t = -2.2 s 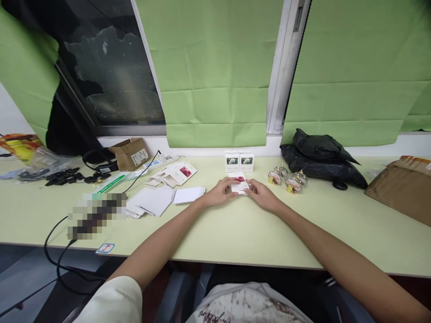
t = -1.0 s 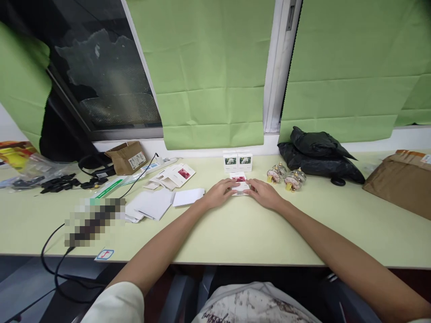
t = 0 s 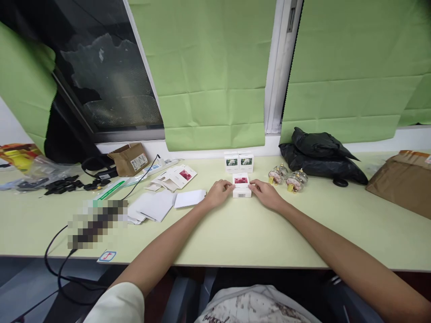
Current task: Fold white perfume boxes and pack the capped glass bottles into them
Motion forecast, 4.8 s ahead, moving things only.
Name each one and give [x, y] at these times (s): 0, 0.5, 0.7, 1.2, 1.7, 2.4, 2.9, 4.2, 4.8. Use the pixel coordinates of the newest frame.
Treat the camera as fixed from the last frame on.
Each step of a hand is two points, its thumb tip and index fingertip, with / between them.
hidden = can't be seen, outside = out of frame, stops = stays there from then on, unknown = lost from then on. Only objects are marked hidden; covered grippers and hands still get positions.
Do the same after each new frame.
white perfume box with pink picture: [241, 185] [246, 172] [249, 173] [251, 173] [256, 165] stops
white perfume box with pink picture: [183, 175] [183, 175] [183, 175] [183, 175] [183, 175] [190, 174] [207, 175] [236, 171] [242, 168]
left hand: [234, 185]/[233, 187] [237, 185]/[237, 177] [239, 188]/[240, 178] [240, 190]/[242, 180] [214, 177]/[215, 168] [192, 181]/[186, 171] [202, 177]/[203, 167] [230, 179]/[231, 166] [232, 188]/[234, 165]
right hand: [250, 185]/[248, 185] [255, 180]/[254, 172] [257, 178]/[257, 172] [258, 180]/[258, 176] [259, 184]/[260, 189] [255, 187]/[258, 192] [255, 187]/[258, 193] [244, 194]/[237, 180] [252, 186]/[247, 174]

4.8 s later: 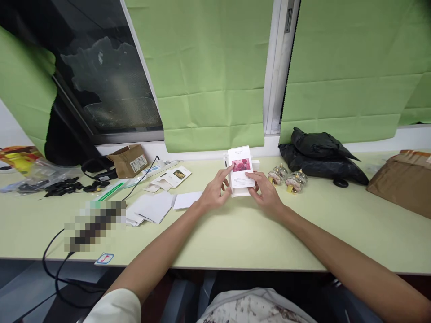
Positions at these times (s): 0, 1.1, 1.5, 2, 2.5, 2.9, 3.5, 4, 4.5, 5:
white perfume box with pink picture: [256, 166] [256, 166] [256, 166] [256, 166] [256, 166] [256, 166] [256, 166] [256, 166] [250, 174] [250, 174]
white perfume box with pink picture: [241, 169] [241, 168] [241, 167] [238, 166] [239, 166] [241, 165] [241, 166] [236, 163] [222, 164] [231, 175]
left hand: [232, 189]/[234, 166] [235, 185]/[238, 169] [241, 189]/[239, 170] [239, 187]/[236, 171] [238, 185]/[236, 169] [237, 184]/[235, 169] [237, 185]/[237, 173] [228, 177]/[219, 162] [222, 175]/[216, 171] [224, 184]/[225, 178]
right hand: [252, 187]/[246, 175] [249, 186]/[246, 170] [254, 182]/[248, 169] [250, 184]/[250, 166] [250, 184]/[250, 171] [249, 185]/[251, 172] [252, 182]/[251, 176] [251, 185]/[244, 174] [257, 180]/[258, 168] [257, 182]/[262, 171]

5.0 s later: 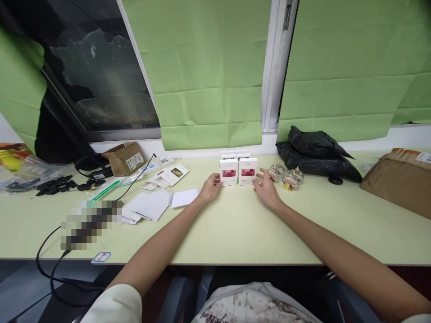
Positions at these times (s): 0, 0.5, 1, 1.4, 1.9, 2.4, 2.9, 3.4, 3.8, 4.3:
plain white cardboard insert: [185, 197] [185, 197] [201, 201] [225, 216] [230, 210] [243, 196] [246, 190] [242, 181] [244, 171] [242, 173]
left hand: [222, 182]/[223, 176] [224, 183]/[217, 171] [212, 187]/[202, 186] [237, 188]/[232, 195] [236, 182]/[234, 189] [234, 183]/[237, 187] [237, 183]/[240, 188] [229, 176]/[233, 181] [233, 179]/[237, 179] [237, 184]/[236, 176]
right hand: [254, 180]/[260, 169] [255, 189]/[255, 192] [252, 190]/[254, 195] [238, 199]/[246, 203] [237, 210]/[239, 203] [247, 184]/[245, 188] [255, 173]/[250, 168] [234, 205]/[242, 167] [246, 185]/[254, 160] [251, 176]/[248, 167]

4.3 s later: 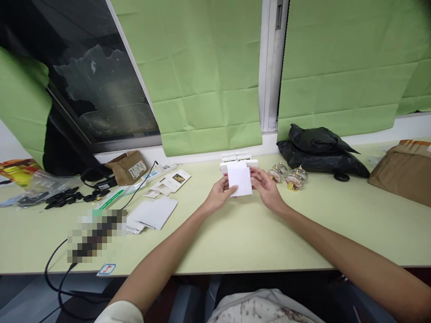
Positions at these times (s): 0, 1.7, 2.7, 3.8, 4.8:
white perfume box with pink picture: [253, 166] [253, 166] [230, 179] [240, 183] [240, 181]
white perfume box with pink picture: [224, 170] [217, 173] [215, 169] stops
plain white cardboard insert: [239, 179] [247, 181] [246, 186] [246, 178] [247, 177]
left hand: [239, 186]/[237, 179] [216, 181]/[211, 173] [233, 186]/[226, 172] [231, 188]/[231, 180] [229, 187]/[234, 184]
right hand: [252, 178]/[249, 168] [252, 180]/[248, 173] [251, 182]/[246, 180] [253, 180]/[250, 179] [254, 179]/[253, 173]

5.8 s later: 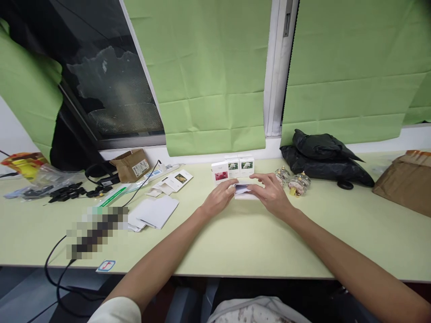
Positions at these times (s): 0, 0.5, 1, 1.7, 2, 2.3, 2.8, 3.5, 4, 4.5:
white perfume box with pink picture: [244, 193] [245, 195] [242, 195] [250, 181] [243, 187] [245, 187] [245, 187] [255, 173] stops
left hand: [232, 193]/[237, 192] [232, 194]/[240, 187] [231, 192]/[236, 191] [239, 190]/[226, 168] [234, 186]/[226, 170] [235, 188]/[230, 173] [236, 193]/[236, 184] [218, 177]/[218, 177] [206, 172]/[207, 169] [195, 195]/[189, 184]
right hand: [252, 190]/[247, 190] [247, 199]/[248, 197] [250, 198]/[247, 188] [256, 182]/[255, 177] [252, 189]/[252, 187] [253, 189]/[251, 186] [250, 192]/[250, 181] [260, 183]/[261, 174] [259, 184]/[263, 174] [258, 186]/[265, 183]

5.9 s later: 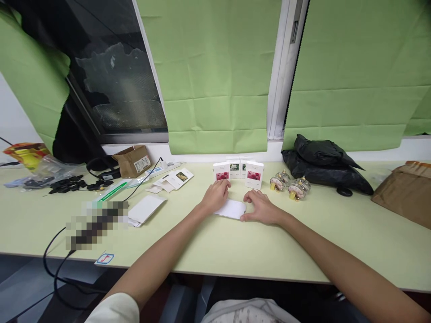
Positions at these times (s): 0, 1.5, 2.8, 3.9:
plain white cardboard insert: [231, 209] [246, 195] stops
left hand: [225, 190]/[230, 189] [237, 196]/[243, 189] [244, 202]/[234, 191] [245, 199]/[245, 191]
right hand: [241, 220]/[245, 203] [261, 181]/[255, 187] [248, 192]/[247, 188] [248, 193]/[247, 188]

